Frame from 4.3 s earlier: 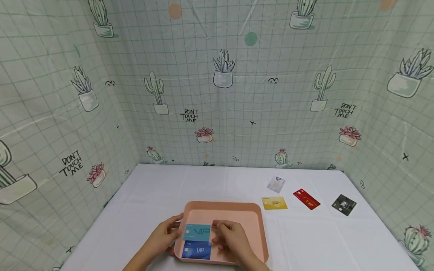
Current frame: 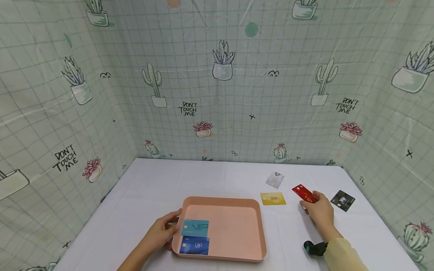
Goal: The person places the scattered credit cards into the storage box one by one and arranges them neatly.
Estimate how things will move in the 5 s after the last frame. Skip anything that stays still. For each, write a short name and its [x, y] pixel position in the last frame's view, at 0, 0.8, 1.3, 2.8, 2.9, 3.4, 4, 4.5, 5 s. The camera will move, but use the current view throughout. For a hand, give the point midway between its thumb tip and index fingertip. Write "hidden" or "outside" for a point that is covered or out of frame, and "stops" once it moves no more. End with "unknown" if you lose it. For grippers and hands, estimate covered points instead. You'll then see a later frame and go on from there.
right hand: [309, 196] [313, 196] [311, 198] [317, 196] stops

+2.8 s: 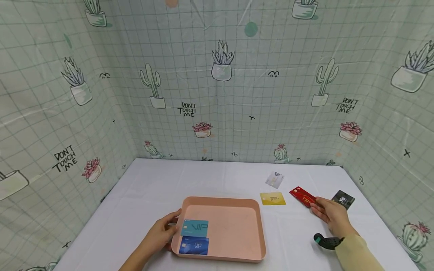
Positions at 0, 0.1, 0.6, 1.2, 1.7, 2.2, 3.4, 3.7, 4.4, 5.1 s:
red VIP card: [303, 197] [303, 198] [302, 198] [302, 196] [299, 199] [300, 199] [283, 195] [281, 194] [273, 192] [264, 194]
right hand: [317, 196] [316, 197] [317, 197] [318, 197] [317, 197] [317, 197] [297, 189] [295, 188] [287, 185] [278, 186]

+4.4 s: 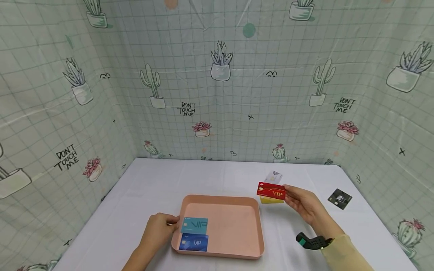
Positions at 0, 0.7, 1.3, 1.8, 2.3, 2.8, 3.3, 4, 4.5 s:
red VIP card: [271, 190] [262, 192] [247, 196] [239, 198] [233, 200] [229, 201] [224, 203] [219, 206] [216, 209]
right hand: [285, 183] [276, 184] [261, 187] [253, 189] [248, 190] [244, 192] [239, 194] [233, 197] [230, 199]

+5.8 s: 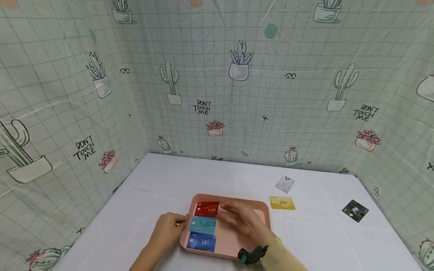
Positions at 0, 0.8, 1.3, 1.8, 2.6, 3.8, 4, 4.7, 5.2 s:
right hand: [227, 202] [231, 203] [235, 199] [246, 195] [263, 195] [290, 199] [289, 201] [288, 202] [288, 207]

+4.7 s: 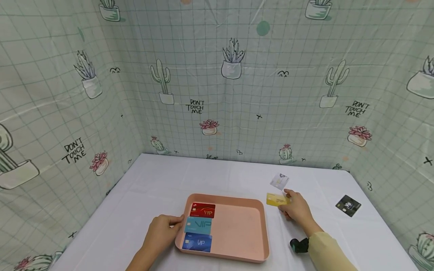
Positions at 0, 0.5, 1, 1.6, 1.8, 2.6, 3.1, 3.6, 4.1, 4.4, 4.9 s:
gold VIP card: [278, 199] [278, 203] [278, 204] [277, 202] [275, 201] [269, 200] [260, 201] [253, 208] [251, 214] [250, 217] [248, 227]
right hand: [283, 198] [283, 203] [286, 201] [285, 196] [284, 195] [278, 194] [269, 194] [261, 201] [258, 205] [257, 207] [253, 217]

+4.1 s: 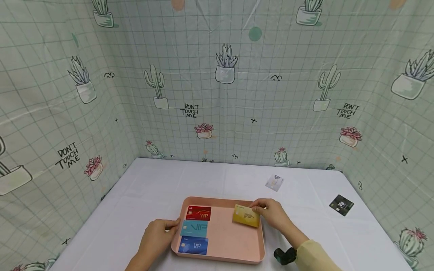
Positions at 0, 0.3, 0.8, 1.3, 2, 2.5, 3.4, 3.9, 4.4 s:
gold VIP card: [246, 216] [246, 218] [244, 229] [245, 235] [245, 243] [245, 246] [242, 253] stops
right hand: [253, 207] [253, 208] [249, 219] [249, 225] [249, 232] [249, 234] [246, 242] [249, 235] [264, 216]

